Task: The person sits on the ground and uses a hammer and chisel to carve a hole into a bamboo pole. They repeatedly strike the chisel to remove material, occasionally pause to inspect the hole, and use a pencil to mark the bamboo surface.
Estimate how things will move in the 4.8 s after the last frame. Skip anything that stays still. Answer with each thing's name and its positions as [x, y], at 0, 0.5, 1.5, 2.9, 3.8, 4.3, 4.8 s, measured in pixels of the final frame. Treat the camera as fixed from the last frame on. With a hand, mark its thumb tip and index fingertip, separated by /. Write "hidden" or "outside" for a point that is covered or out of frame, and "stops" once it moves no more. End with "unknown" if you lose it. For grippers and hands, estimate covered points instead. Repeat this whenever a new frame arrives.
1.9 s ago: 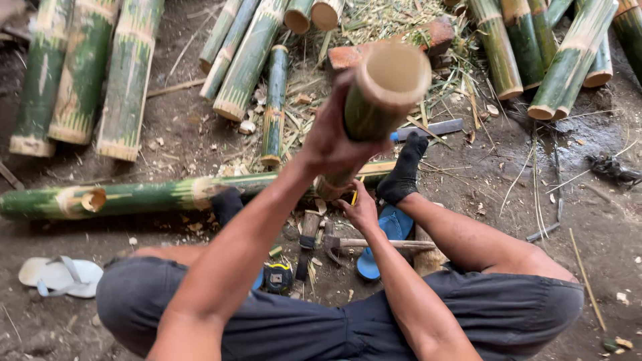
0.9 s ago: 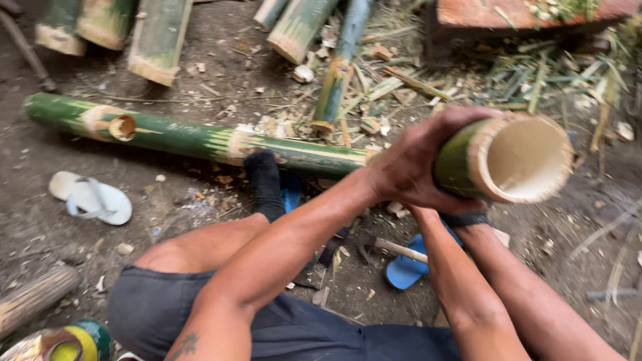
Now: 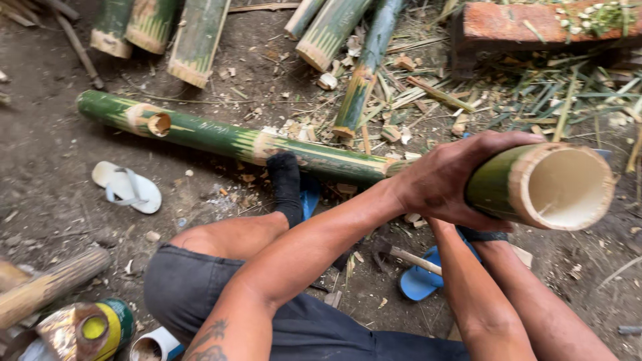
short green bamboo tube: [522, 186] [513, 172] [515, 180] [496, 201] [495, 203] [490, 206] [492, 201]
left hand: [504, 231]/[524, 142] [500, 219]/[504, 122] [509, 221]/[518, 138] [489, 233]/[508, 163] [491, 235]/[504, 159] [481, 235]/[497, 162] [481, 233]/[498, 157]
right hand: [450, 170]/[439, 156] [463, 166]/[448, 149] [411, 188]/[414, 176] [490, 189]/[493, 174] [492, 187]/[488, 173] [485, 188]/[478, 176] [482, 181]/[472, 171]

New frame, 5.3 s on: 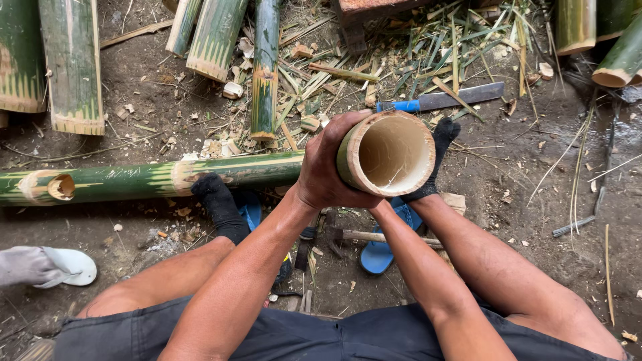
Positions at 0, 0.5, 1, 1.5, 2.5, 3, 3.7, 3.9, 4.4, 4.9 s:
short green bamboo tube: [379, 156] [370, 123] [353, 64] [339, 48] [343, 40] [300, 62] [335, 47] stops
yellow pencil: hidden hidden [307, 143] [325, 154] [365, 178] [370, 190] [383, 187] stops
claw hammer with wooden handle: [369, 237] [369, 237] [369, 237] [369, 237] [369, 237] [369, 237] [361, 218] [387, 179] [400, 182] [405, 176]
chisel with wooden handle: [306, 238] [306, 238] [306, 238] [306, 238] [306, 238] [306, 238] [314, 219] [333, 193] [383, 109] [381, 110]
left hand: [389, 185]/[363, 114] [385, 165]/[347, 84] [371, 118]/[314, 33] [369, 85]/[306, 3] [350, 138]/[316, 96] [321, 104]/[295, 106] [334, 218]/[314, 199] [350, 183]/[330, 161] [402, 116]/[394, 88] [399, 122]/[390, 98]
right hand: [389, 135]/[377, 130] [342, 149]/[345, 149] [318, 126]/[322, 126] [326, 126]/[328, 130] [354, 176]/[360, 184] [369, 201]/[385, 192] [376, 223]/[375, 216] [391, 189]/[389, 184] [392, 190]/[393, 194] [393, 186]/[394, 191]

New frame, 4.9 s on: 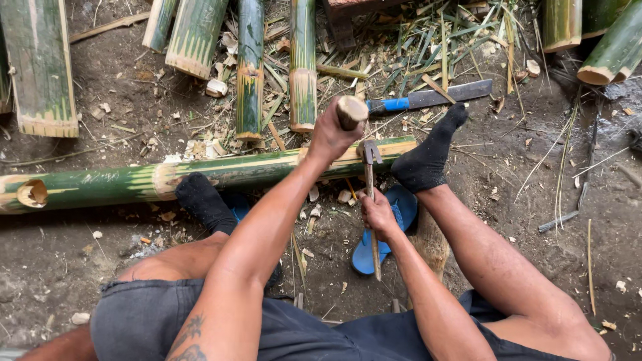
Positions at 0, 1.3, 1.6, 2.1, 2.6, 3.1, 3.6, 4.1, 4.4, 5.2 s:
claw hammer with wooden handle: [370, 188] [410, 173] [606, 160] outside outside [410, 191] [408, 188] [330, 171] [233, 137] [194, 176]
chisel with wooden handle: [346, 122] [385, 141] [384, 146] [382, 146] [381, 147] [368, 181] [279, 130] [242, 164] [241, 166] [248, 164]
left hand: [364, 133]/[356, 110] [385, 159]/[386, 136] [386, 162]/[386, 140] [384, 161]/[383, 142] [383, 161]/[383, 142] [372, 189]/[380, 173] [309, 111]/[298, 101] [269, 142]/[261, 136] [267, 149]/[263, 140] [288, 151]/[277, 143]
right hand: [361, 194]/[362, 199] [402, 187]/[407, 181] [472, 167]/[481, 158] [461, 175]/[467, 169] [552, 160]/[539, 165] [405, 206]/[406, 202] [398, 204]/[401, 199] [337, 183]/[341, 172] [277, 167]/[271, 147] [241, 180]/[238, 166]

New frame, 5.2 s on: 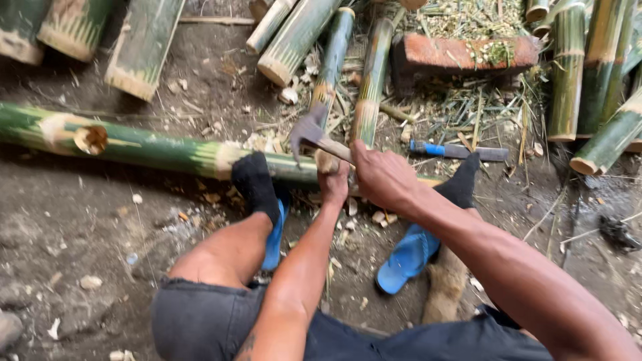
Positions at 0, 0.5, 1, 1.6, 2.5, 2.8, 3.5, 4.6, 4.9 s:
claw hammer with wooden handle: [343, 152] [341, 160] [354, 174] [372, 167] [437, 228] [441, 227] [461, 184] [539, 205] [426, 203]
chisel with wooden handle: [330, 166] [332, 173] [341, 184] [338, 168] [394, 144] [390, 143] [413, 164] [415, 169] [410, 171]
left hand: [347, 169]/[338, 160] [350, 174]/[343, 165] [354, 175]/[348, 167] [358, 171]/[349, 162] [415, 150]/[402, 129] [409, 148]/[398, 129] [425, 179]/[424, 161] [419, 186]/[420, 171] [417, 186]/[416, 172]
right hand: [360, 171]/[362, 158] [358, 175]/[359, 160] [367, 178]/[368, 166] [389, 190]/[392, 180] [428, 239]/[429, 236] [431, 236]/[433, 233] [460, 206]/[465, 201] [465, 185]/[484, 170] [423, 213]/[431, 207]

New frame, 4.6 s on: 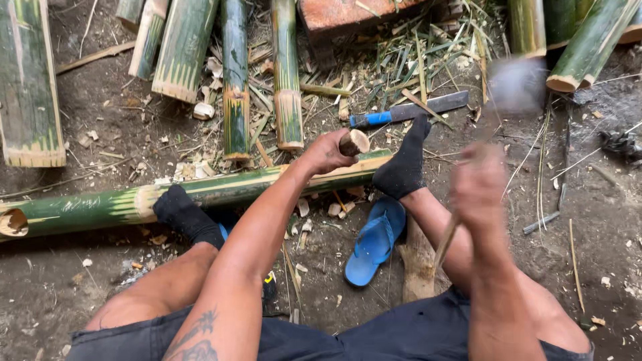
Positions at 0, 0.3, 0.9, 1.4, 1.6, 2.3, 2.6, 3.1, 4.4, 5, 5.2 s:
claw hammer with wooden handle: [483, 155] [370, 179] [404, 200] [394, 203] [395, 202] [244, 139] [239, 184] [235, 195] [175, 132] [200, 125] [261, 175]
chisel with wooden handle: [346, 146] [342, 150] [350, 172] [348, 130] [287, 130] [251, 174] [260, 181] [274, 184] [281, 173] [269, 171] [278, 171]
left hand: [355, 165]/[353, 147] [353, 165]/[351, 149] [358, 178]/[361, 152] [354, 138]/[346, 111] [300, 125]/[290, 108] [256, 166]/[248, 155] [276, 164]/[263, 156] [283, 166]/[275, 159] [293, 162]/[288, 156] [284, 163]/[278, 158] [292, 158]/[285, 154]
right hand: [399, 152]/[414, 131] [369, 191]/[377, 182] [393, 214]/[394, 210] [383, 219]/[386, 215] [383, 217]/[386, 212] [267, 180]/[255, 155] [251, 180]/[242, 167] [240, 192]/[238, 180] [232, 173]/[226, 157] [246, 169]/[244, 150] [270, 174]/[269, 159]

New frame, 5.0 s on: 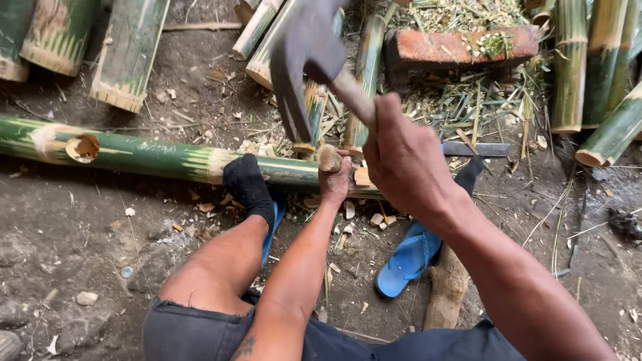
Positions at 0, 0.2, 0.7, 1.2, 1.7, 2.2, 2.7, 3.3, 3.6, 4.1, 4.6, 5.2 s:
claw hammer with wooden handle: [353, 96] [360, 160] [453, 185] [444, 227] [447, 229] [458, 230] [455, 223] [509, 237] [443, 218] [432, 216] [440, 220] [422, 202]
chisel with wooden handle: [332, 163] [334, 166] [399, 183] [410, 143] [415, 160] [417, 174] [421, 190] [419, 195] [419, 188] [415, 186] [395, 190] [321, 156]
left hand: [349, 159]/[344, 154] [352, 158]/[346, 153] [404, 189]/[403, 168] [429, 154]/[415, 124] [422, 175]/[422, 151] [421, 190]/[430, 159] [422, 212]/[437, 177] [419, 215]/[432, 187] [421, 213]/[438, 185] [418, 211]/[429, 184] [401, 192]/[403, 178] [333, 150]/[322, 138]
right hand: [377, 146]/[384, 129] [370, 161]/[372, 148] [448, 205]/[452, 198] [437, 241]/[438, 237] [438, 242]/[440, 239] [448, 243]/[449, 239] [451, 237]/[458, 228] [468, 242]/[473, 236] [442, 231]/[447, 226] [426, 227]/[431, 223] [431, 229]/[433, 225] [413, 217]/[415, 213]

